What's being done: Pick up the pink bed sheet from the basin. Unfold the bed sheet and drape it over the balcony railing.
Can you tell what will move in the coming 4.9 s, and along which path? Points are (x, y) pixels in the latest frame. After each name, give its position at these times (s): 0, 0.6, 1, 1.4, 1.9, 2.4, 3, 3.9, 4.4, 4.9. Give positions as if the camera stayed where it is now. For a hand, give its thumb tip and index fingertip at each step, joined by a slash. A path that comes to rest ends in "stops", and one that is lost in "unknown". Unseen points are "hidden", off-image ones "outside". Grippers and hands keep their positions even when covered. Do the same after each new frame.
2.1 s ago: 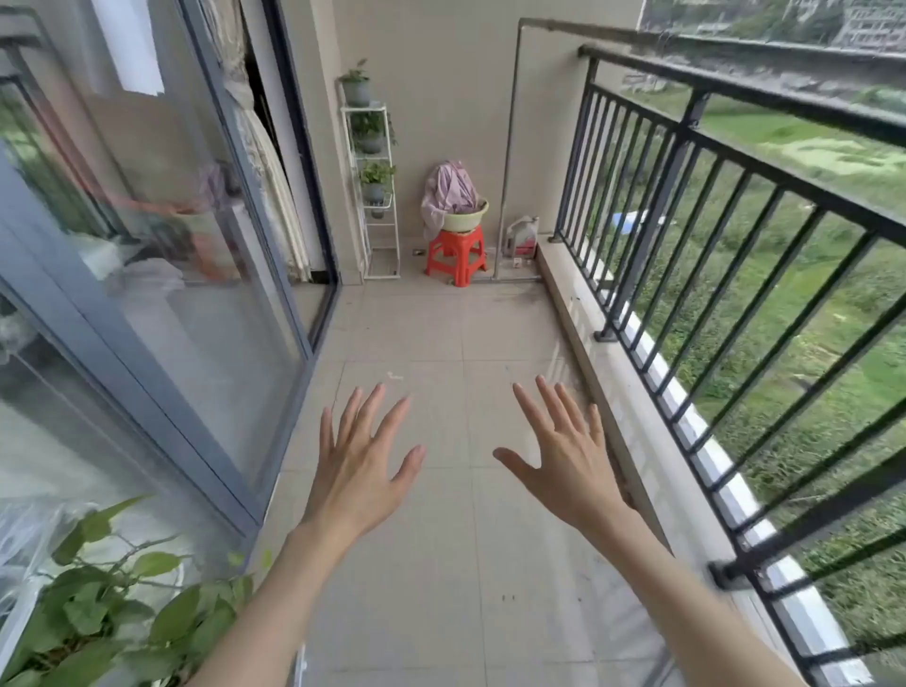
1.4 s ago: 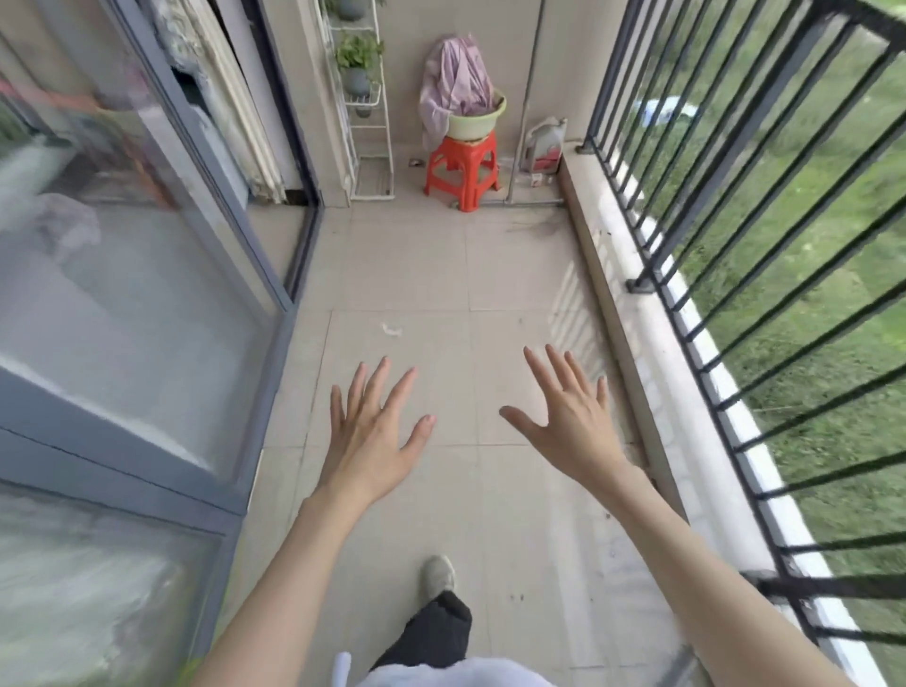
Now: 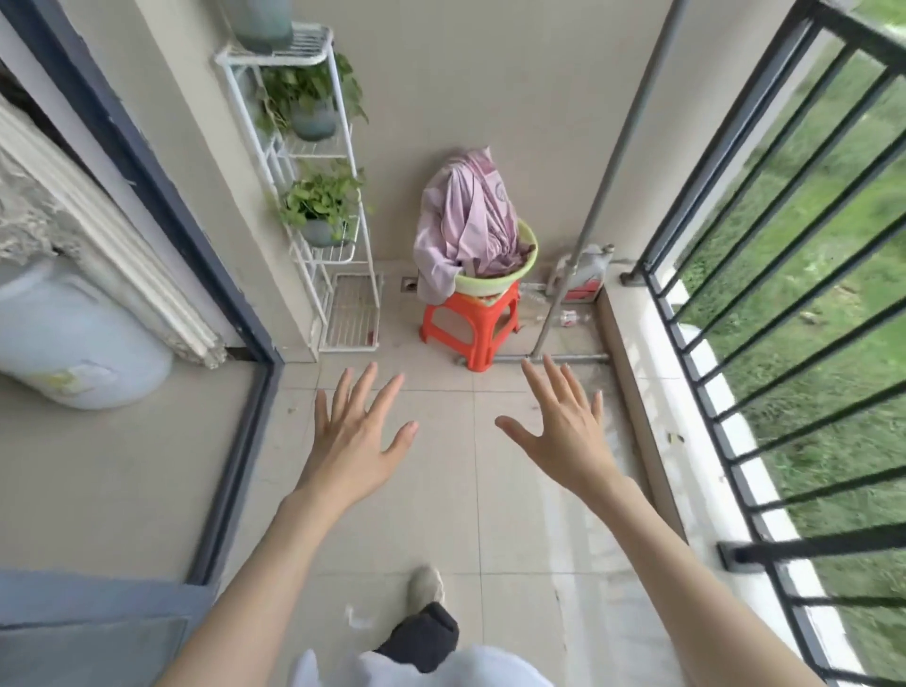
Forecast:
pink patterned bed sheet: (469, 220) (469, 220) (469, 220) (469, 220) (473, 215) (475, 207) (479, 199) (505, 60) outside (592, 11)
left hand: (409, 419)/(395, 369) (440, 219)/(432, 192) (463, 161)/(455, 143) (455, 164)/(446, 160) (464, 177)/(457, 182) (477, 158)/(469, 186) (485, 176)/(473, 174) outside outside outside
right hand: (498, 414)/(524, 353) (497, 210)/(517, 178) (505, 145)/(520, 118) (486, 153)/(502, 142) (478, 180)/(499, 174) (479, 189)/(479, 194) (508, 154)/(508, 172) outside outside outside

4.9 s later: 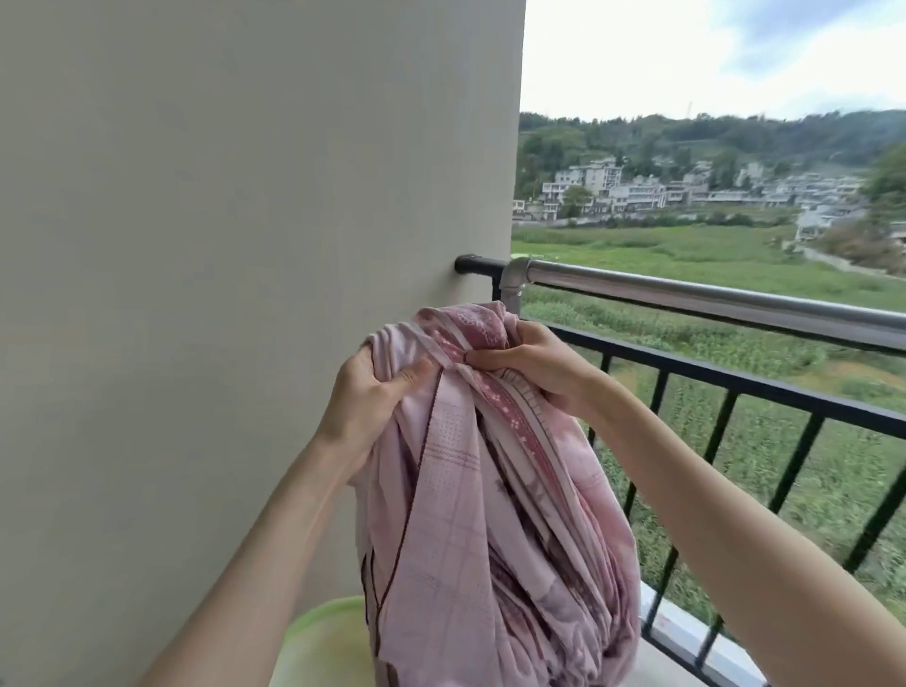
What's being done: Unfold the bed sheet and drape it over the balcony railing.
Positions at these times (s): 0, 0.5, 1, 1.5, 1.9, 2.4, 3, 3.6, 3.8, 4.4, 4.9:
pink patterned bed sheet: (488, 510) outside outside outside outside outside outside outside outside (542, 443) (438, 262)
left hand: (432, 365)/(422, 352) (545, 605)/(522, 576) outside/(550, 686) outside outside outside (600, 564)/(608, 560) (802, 656)/(790, 602) (789, 652)/(717, 552) (480, 226)/(524, 239) (404, 109)/(420, 106)
right hand: (468, 364)/(467, 340) (588, 585)/(576, 581) outside (864, 682)/(823, 662) outside outside outside/(760, 670) outside/(814, 596) outside/(746, 569) (647, 178)/(519, 242) (493, 64)/(424, 119)

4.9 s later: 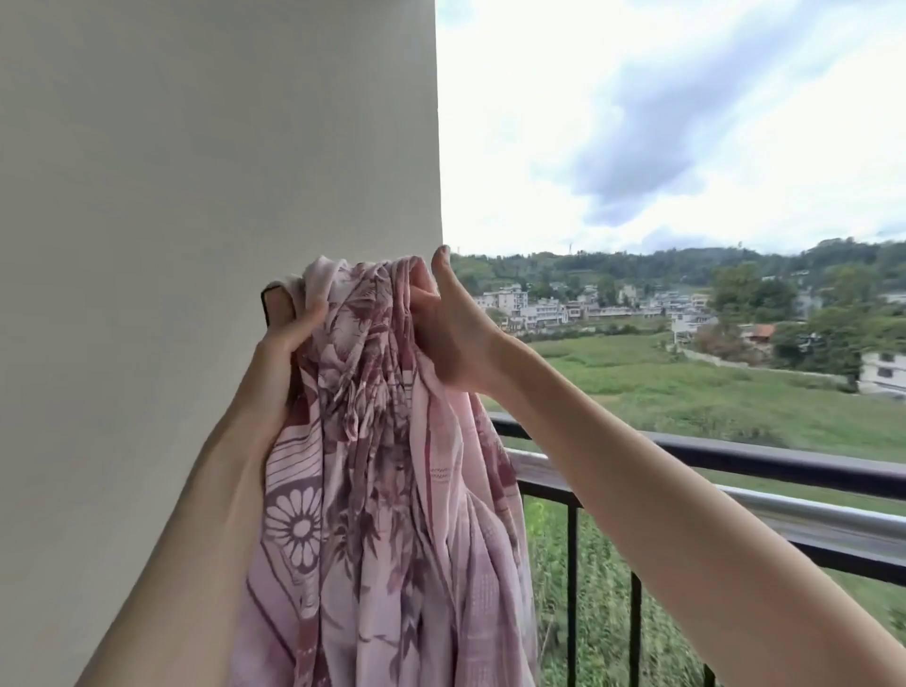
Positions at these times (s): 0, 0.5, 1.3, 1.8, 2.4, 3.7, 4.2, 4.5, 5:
pink patterned bed sheet: (382, 482) (367, 531) (486, 474) (550, 526) (531, 590) (445, 552) (467, 455) (474, 405) (425, 470)
left hand: (332, 300)/(351, 294) (359, 422)/(305, 384) (491, 345)/(495, 345) (622, 395)/(565, 367) (502, 489)/(460, 477) (424, 395)/(437, 407) (473, 305)/(474, 317) (503, 250)/(490, 249) (405, 377)/(405, 370)
right hand: (433, 250)/(355, 300) (366, 315)/(332, 385) (583, 255)/(529, 323) (615, 365)/(601, 396) (611, 434)/(603, 429) (529, 324)/(461, 388) (485, 284)/(485, 294) (525, 204)/(503, 228) (470, 295)/(445, 350)

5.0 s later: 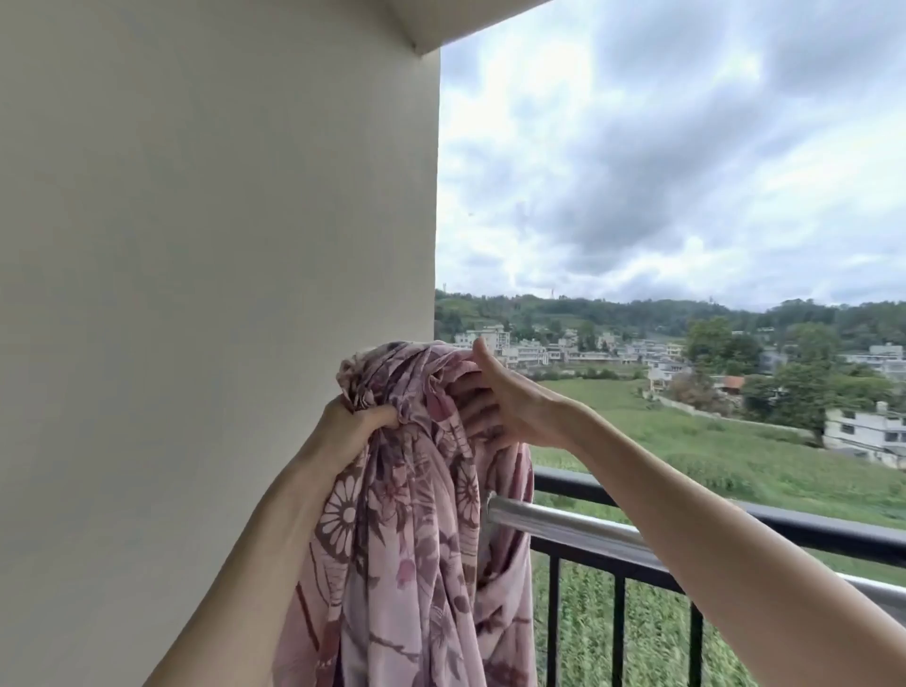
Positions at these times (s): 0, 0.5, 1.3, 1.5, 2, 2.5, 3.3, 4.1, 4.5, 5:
pink patterned bed sheet: (418, 517) (369, 523) outside outside outside outside outside (534, 621) (537, 623) (543, 671)
left hand: (403, 420)/(403, 413) (338, 399)/(347, 407) (798, 631)/(760, 562) (741, 676)/(704, 639) (582, 624)/(602, 677) (406, 570)/(411, 566) (429, 516)/(435, 491) (496, 519)/(510, 449) (457, 513)/(469, 504) (445, 506)/(439, 483)
right hand: (471, 344)/(441, 394) (448, 334)/(425, 362) (748, 515)/(719, 535) (767, 619)/(747, 631) outside/(588, 669) (590, 661)/(592, 639) (581, 586)/(570, 573) (585, 525)/(583, 525) (578, 532)/(575, 534) (586, 540)/(565, 554)

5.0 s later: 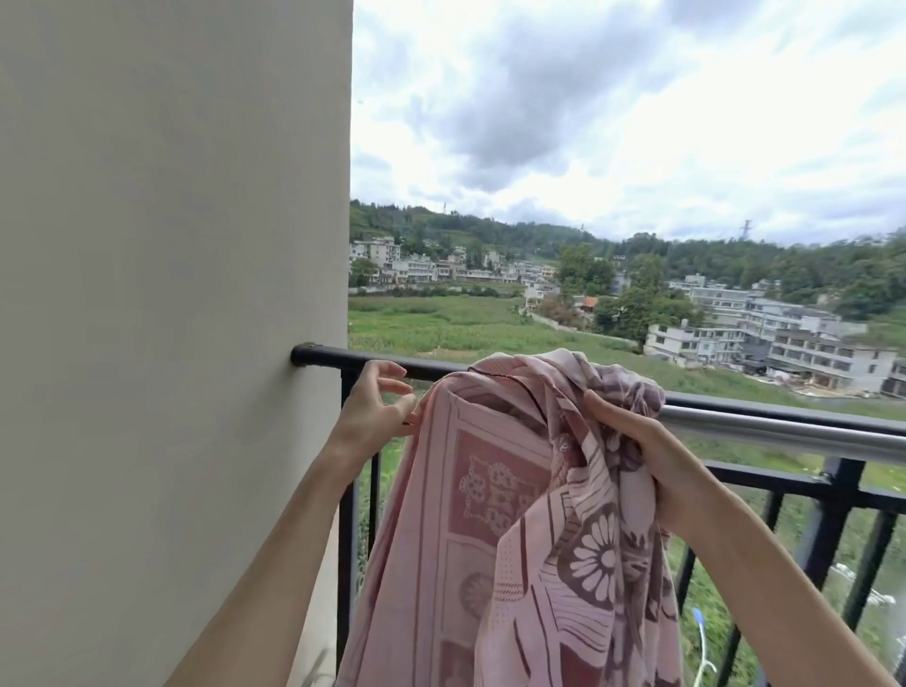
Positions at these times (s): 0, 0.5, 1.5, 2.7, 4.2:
pink patterned bed sheet: (524, 517) (518, 590) (535, 608) (523, 603) (502, 398)
left hand: (413, 393)/(405, 372) (420, 481)/(412, 498) outside outside (472, 234)/(462, 269)
right hand: (578, 405)/(545, 422) (570, 447)/(544, 455) outside outside (512, 257)/(509, 276)

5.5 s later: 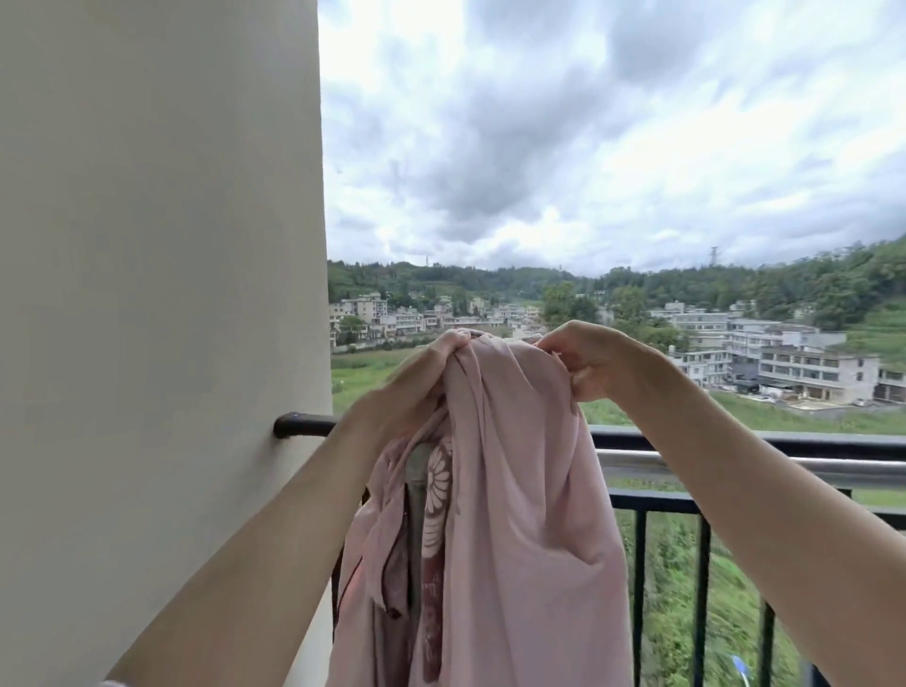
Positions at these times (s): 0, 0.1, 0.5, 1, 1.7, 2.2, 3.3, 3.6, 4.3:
pink patterned bed sheet: (488, 517) (511, 523) (634, 516) (696, 641) (675, 632) (779, 617) outside (810, 677) (815, 653)
left hand: (468, 336)/(492, 362) (493, 353)/(500, 387) (570, 337)/(587, 364) (579, 455)/(605, 486) (572, 449)/(584, 466) (557, 401)/(576, 410) (572, 478)/(588, 505) (546, 473)/(563, 494) (582, 511)/(589, 529)
right hand: (528, 363)/(520, 361) (553, 386)/(539, 383) (644, 345)/(636, 349) (723, 467)/(686, 482) (688, 445)/(678, 461) outside (871, 495)/(891, 483) (904, 526)/outside (634, 480)/(619, 445)

